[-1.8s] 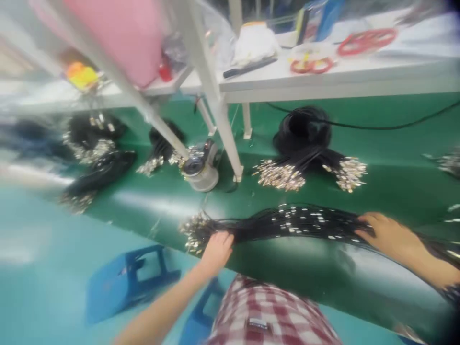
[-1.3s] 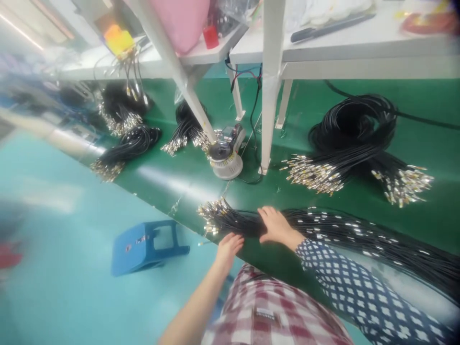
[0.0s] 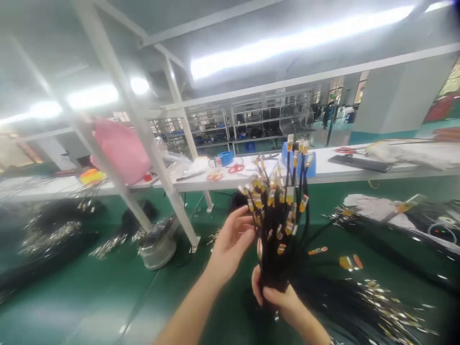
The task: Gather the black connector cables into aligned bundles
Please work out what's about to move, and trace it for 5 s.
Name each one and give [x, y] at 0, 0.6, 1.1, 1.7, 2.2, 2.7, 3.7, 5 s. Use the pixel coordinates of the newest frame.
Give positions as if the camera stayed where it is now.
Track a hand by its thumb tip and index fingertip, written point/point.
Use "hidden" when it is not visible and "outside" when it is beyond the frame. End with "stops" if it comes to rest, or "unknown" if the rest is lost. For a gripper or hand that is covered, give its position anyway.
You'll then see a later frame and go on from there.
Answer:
long bundle of black connector cables: [277, 259] [283, 255] [259, 260] [252, 267] [249, 263] [248, 254] [248, 269] [246, 284]
left hand: [252, 229]/[249, 208] [245, 231]/[248, 219] [257, 240]/[252, 231] [241, 252]/[239, 240] [248, 249]/[243, 236] [244, 241]/[238, 218] [263, 277]/[259, 253] [253, 263]/[253, 257]
right hand: [265, 289]/[256, 278] [275, 275]/[269, 273] [256, 280]/[244, 277] [249, 264]/[246, 247] [248, 261]/[242, 246] [238, 278]/[236, 255] [249, 290]/[240, 277] [254, 253]/[260, 257]

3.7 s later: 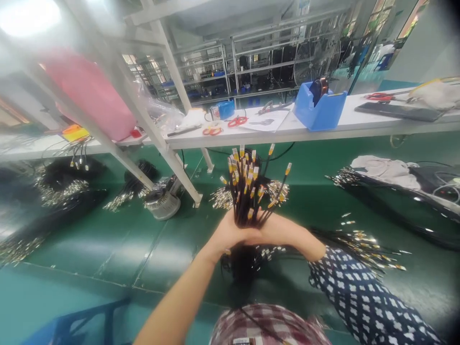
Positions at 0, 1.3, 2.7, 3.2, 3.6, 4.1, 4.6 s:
long bundle of black connector cables: [246, 225] [243, 239] hidden hidden hidden hidden hidden
left hand: [261, 233]/[258, 211] [251, 220]/[252, 214] unknown
right hand: [246, 242]/[237, 232] [254, 212]/[259, 215] outside unknown

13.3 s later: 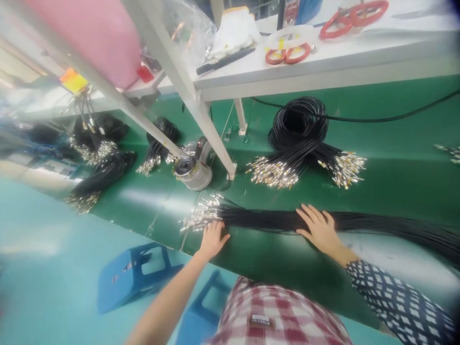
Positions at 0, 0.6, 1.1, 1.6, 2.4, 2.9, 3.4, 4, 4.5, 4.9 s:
long bundle of black connector cables: [323, 221] [300, 223] [303, 222] [307, 217] [304, 225] [290, 230] stops
small bunch of black connector cables: hidden hidden hidden hidden hidden [215, 237] [215, 237] [219, 241] [222, 244] [205, 268]
left hand: [226, 234]/[224, 230] [228, 228]/[228, 223] [233, 213]/[243, 206] [251, 224]/[254, 209] [218, 225]/[220, 218] [210, 239]/[209, 239] [205, 235]/[208, 228] [206, 236]/[210, 230] [190, 246]/[194, 261] [189, 249]/[194, 250]
right hand: [298, 229]/[297, 213] [336, 256]/[333, 246] outside/[445, 225] [402, 220]/[395, 206] [273, 227]/[271, 221] [223, 244]/[219, 234] [224, 240]/[224, 245] [226, 249]/[228, 253] [245, 250]/[250, 252] [219, 245]/[221, 248]

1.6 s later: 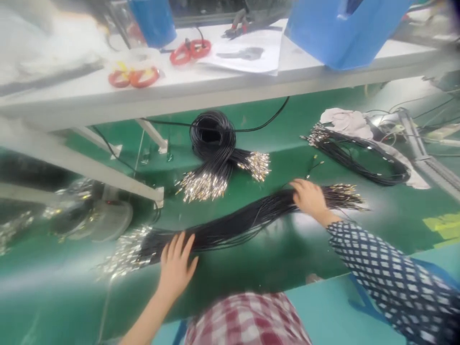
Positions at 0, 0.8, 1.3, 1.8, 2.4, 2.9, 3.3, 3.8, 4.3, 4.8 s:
long bundle of black connector cables: [237, 222] [241, 227] [232, 234] stops
small bunch of black connector cables: hidden hidden [141, 300] [132, 306] [141, 307] [154, 303] outside [141, 331] outside outside
left hand: [191, 253]/[191, 235] [151, 276]/[154, 264] [132, 309]/[132, 309] [110, 316]/[119, 300] [113, 316]/[126, 298] [99, 339]/outside outside/[107, 343] [127, 328]/[146, 307] outside/[92, 328] outside
right hand: [297, 194]/[292, 186] [214, 245]/[212, 238] [155, 302]/[147, 292] [148, 302]/[151, 307] [155, 310]/[159, 313] [187, 290]/[195, 288] [152, 304]/[157, 307] [139, 336]/[157, 330] [152, 344]/[165, 340] outside/[150, 343]

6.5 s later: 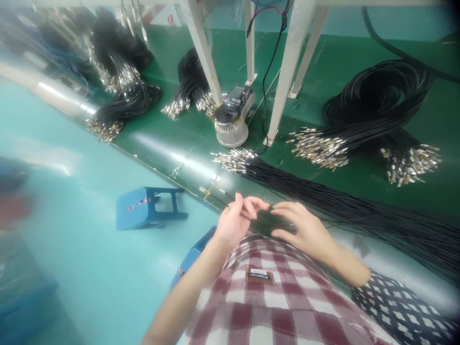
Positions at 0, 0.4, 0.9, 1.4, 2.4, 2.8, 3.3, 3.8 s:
small bunch of black connector cables: [259, 220] [256, 229] [263, 231] [243, 209] [257, 194] [254, 186] [251, 192] [254, 189]
left hand: [240, 192]/[255, 220] [236, 190]/[243, 208] [257, 205]/[267, 213] [229, 185]/[238, 199] [248, 172]/[253, 171] [251, 175]/[253, 176] [244, 173]/[247, 175] [255, 177]/[259, 177]
right hand: [271, 230]/[269, 217] [269, 234]/[274, 248] [266, 232]/[270, 247] [260, 187]/[258, 184] [288, 195]/[290, 198] [259, 184]/[256, 186] [263, 187]/[260, 191] [256, 176]/[255, 176]

